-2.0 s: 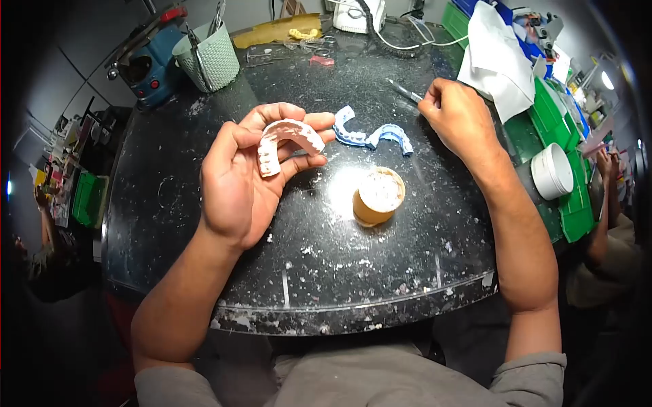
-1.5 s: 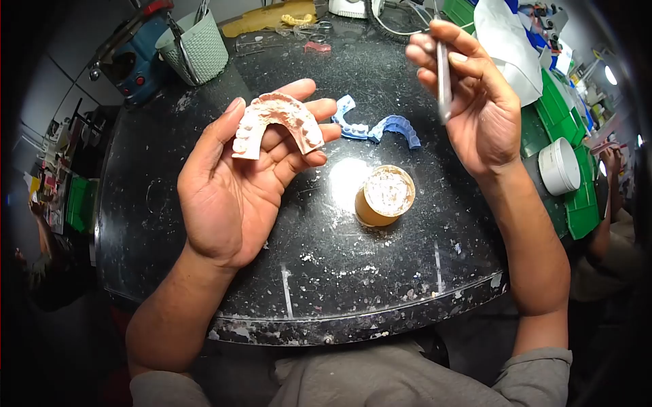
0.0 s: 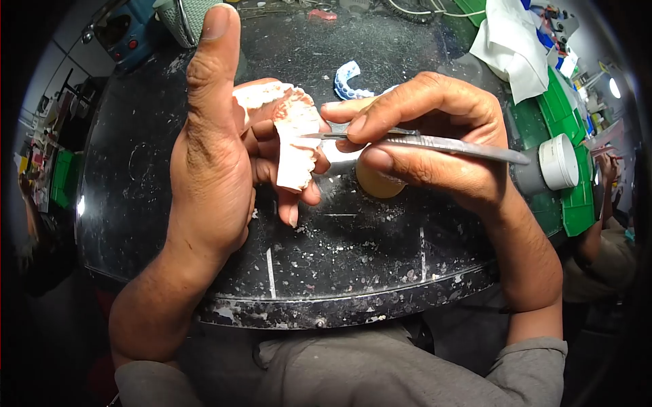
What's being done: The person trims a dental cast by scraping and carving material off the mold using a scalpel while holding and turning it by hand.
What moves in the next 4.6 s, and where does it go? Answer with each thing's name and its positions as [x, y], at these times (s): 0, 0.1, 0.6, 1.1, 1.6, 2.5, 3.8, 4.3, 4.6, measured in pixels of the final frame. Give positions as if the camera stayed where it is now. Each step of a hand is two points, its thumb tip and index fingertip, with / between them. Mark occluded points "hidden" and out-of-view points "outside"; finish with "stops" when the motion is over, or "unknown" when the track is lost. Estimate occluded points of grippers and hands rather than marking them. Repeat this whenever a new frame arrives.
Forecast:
pale pink dental cast: [292, 122] [291, 124] [293, 128] [294, 119] [286, 111] [284, 112] [278, 110] [275, 112] [275, 114]
metal scalpel: [420, 141] [418, 144] [430, 148] [435, 147] [442, 151] [446, 160] [458, 167] [455, 178] [463, 181]
left hand: [176, 45]/[308, 123] [182, 40]/[308, 125] [197, 39]/[307, 128] [207, 37]/[307, 116] [207, 57]/[301, 99] [213, 60]/[301, 86] [206, 63]/[301, 89] [198, 58]/[300, 83] [201, 58]/[302, 98]
right hand: [375, 160]/[368, 129] [380, 166]/[372, 131] [386, 160]/[395, 137] [389, 156]/[400, 135] [396, 159]/[401, 134] [390, 160]/[401, 144] [397, 161]/[412, 143] [388, 185]/[415, 158] [393, 184]/[422, 155]

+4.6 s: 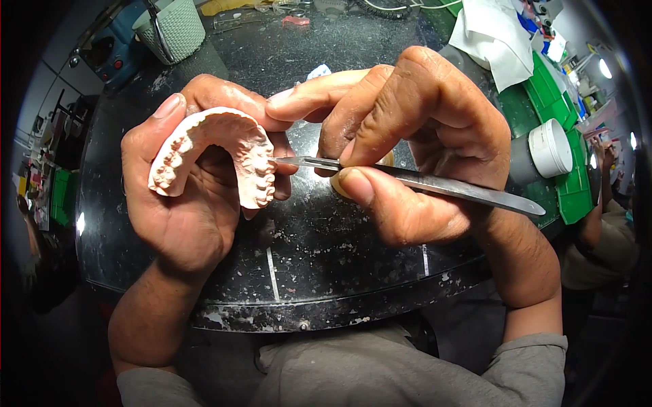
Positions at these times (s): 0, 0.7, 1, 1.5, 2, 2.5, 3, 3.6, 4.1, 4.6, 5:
pale pink dental cast: [223, 131] [227, 134] [228, 136] [233, 146] [232, 147] [240, 142] [238, 157] [240, 167] [243, 169] [234, 166] [240, 170]
metal scalpel: [412, 178] [405, 183] [407, 182] [430, 169] [432, 183] [415, 176] [394, 165] [381, 227] [379, 230] [378, 241] [383, 248]
left hand: [156, 89]/[246, 113] [132, 107]/[240, 111] [134, 106]/[247, 109] [153, 96]/[252, 124] [134, 99]/[261, 131] [142, 76]/[266, 136] [131, 79]/[258, 150] [173, 79]/[248, 163] [175, 78]/[246, 161] [159, 78]/[238, 150] [173, 81]/[243, 161]
right hand: [337, 187]/[363, 156] [338, 185]/[352, 161] [340, 184]/[355, 162] [378, 168]/[398, 137] [369, 185]/[383, 159] [346, 180]/[360, 156] [331, 181]/[319, 145] [329, 213]/[312, 207] [323, 211]/[321, 200] [323, 223]/[292, 209] [333, 232]/[305, 221]

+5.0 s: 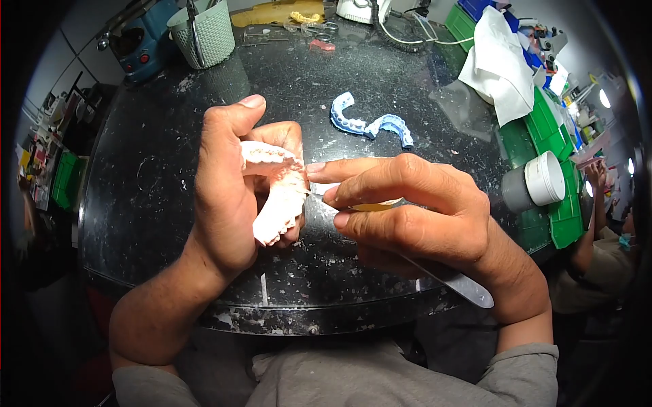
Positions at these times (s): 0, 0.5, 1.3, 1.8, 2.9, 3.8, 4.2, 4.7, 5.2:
pale pink dental cast: [285, 179] [286, 180] [288, 183] [286, 183] [301, 173] [304, 176] [300, 180] [298, 183] [296, 184]
metal scalpel: [401, 253] [403, 252] [408, 252] [406, 253] [425, 214] [419, 236] stops
left hand: [232, 89]/[287, 172] [232, 91]/[290, 170] [236, 90]/[288, 183] [235, 93]/[286, 184] [253, 100]/[321, 165] [229, 78]/[311, 165] [223, 76]/[304, 175] [224, 75]/[298, 189] [226, 73]/[298, 188]
right hand: [357, 241]/[344, 227] [350, 232]/[348, 221] [355, 234]/[351, 225] [349, 235]/[348, 224] [369, 195]/[386, 181] [365, 205]/[373, 204] [370, 209]/[368, 208] [367, 215]/[366, 216] [363, 214]/[369, 210]

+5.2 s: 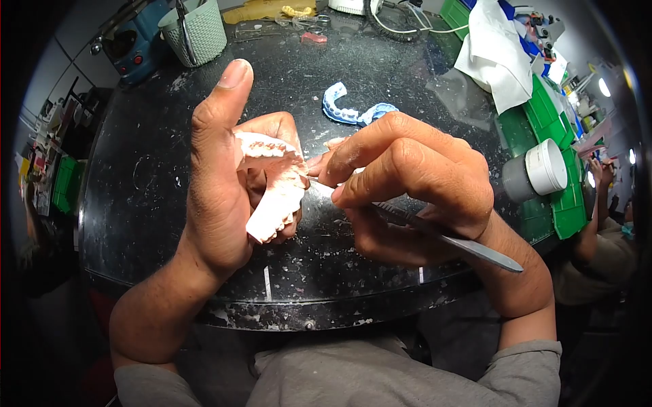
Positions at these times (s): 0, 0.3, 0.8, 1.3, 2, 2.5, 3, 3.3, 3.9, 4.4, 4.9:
pale pink dental cast: [280, 173] [282, 173] [282, 175] [288, 183] [298, 131] [313, 134] [291, 85] [277, 95] [275, 110] [291, 98] [291, 93]
metal scalpel: [414, 221] [416, 222] [412, 215] [414, 213] [403, 206] [420, 176] [434, 172] [419, 198] [425, 190] [431, 171] [438, 165]
left hand: [207, 66]/[283, 178] [202, 71]/[282, 178] [222, 77]/[283, 176] [258, 99]/[307, 180] [243, 114]/[328, 95] [281, 114]/[356, 126] [264, 97]/[309, 60] [241, 74]/[301, 53] [216, 75]/[301, 43] [243, 79]/[286, 45] [253, 80]/[279, 61]
right hand: [353, 203]/[356, 197] [355, 202]/[359, 196] [350, 197]/[348, 192] [352, 192]/[358, 186] [344, 190]/[358, 168] [359, 164]/[382, 133] [371, 143]/[402, 121] [363, 171]/[371, 156] [365, 159]/[368, 146] [375, 147]/[389, 116] [375, 142]/[387, 112]

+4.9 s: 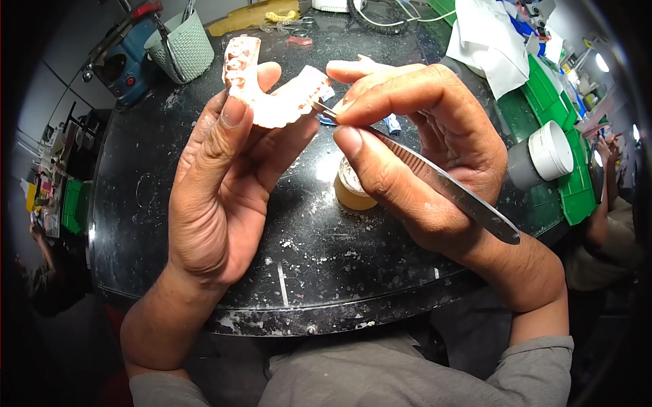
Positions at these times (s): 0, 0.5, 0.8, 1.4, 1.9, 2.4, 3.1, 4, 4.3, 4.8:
pale pink dental cast: [265, 105] [268, 107] [265, 106] [267, 109] [267, 109] [267, 109] [266, 110] [262, 117] stops
metal scalpel: [418, 165] [414, 173] [415, 174] [417, 176] [416, 174] [418, 177] [419, 181] [398, 201] stops
left hand: [220, 100]/[254, 73] [221, 106]/[252, 75] [220, 104]/[251, 75] [221, 109]/[253, 77] [223, 111]/[255, 76] [218, 112]/[253, 76] [212, 115]/[249, 75] [220, 136]/[248, 70] [221, 140]/[250, 73] [220, 143]/[249, 80]
right hand: [349, 146]/[354, 114] [343, 151]/[350, 129] [353, 145]/[344, 128] [346, 152]/[354, 133] [350, 150]/[350, 130] [348, 152]/[356, 135] [352, 157]/[360, 138] [351, 159]/[341, 154] [352, 166]/[347, 160] [349, 165]/[347, 157]

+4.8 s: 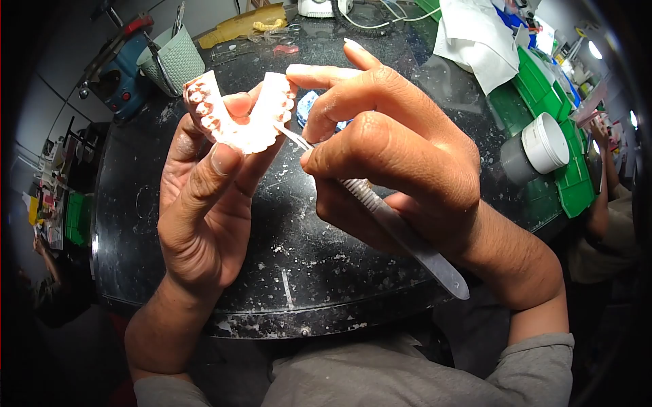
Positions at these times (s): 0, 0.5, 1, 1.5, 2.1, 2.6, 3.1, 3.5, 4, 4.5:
pale pink dental cast: [242, 133] [244, 133] [241, 130] [241, 133] [229, 149] [230, 150] stops
metal scalpel: [375, 206] [378, 206] [381, 202] [385, 200] [397, 226] [409, 222] [413, 223] [417, 225] [413, 228] [411, 225]
left hand: [201, 159]/[226, 97] [196, 156]/[227, 100] [177, 147]/[230, 89] [182, 155]/[230, 89] [185, 174]/[228, 99] [205, 181]/[219, 97] [203, 182]/[223, 96] [191, 185]/[229, 96] [206, 185]/[217, 97] [211, 187]/[220, 103]
right hand: [323, 172]/[316, 165] [322, 174]/[324, 167] [334, 165]/[319, 157] [336, 160]/[321, 152] [330, 201]/[334, 184] [327, 191]/[325, 173] [328, 193]/[333, 173] [330, 193]/[340, 179] [328, 198]/[337, 180] [328, 195]/[333, 176]

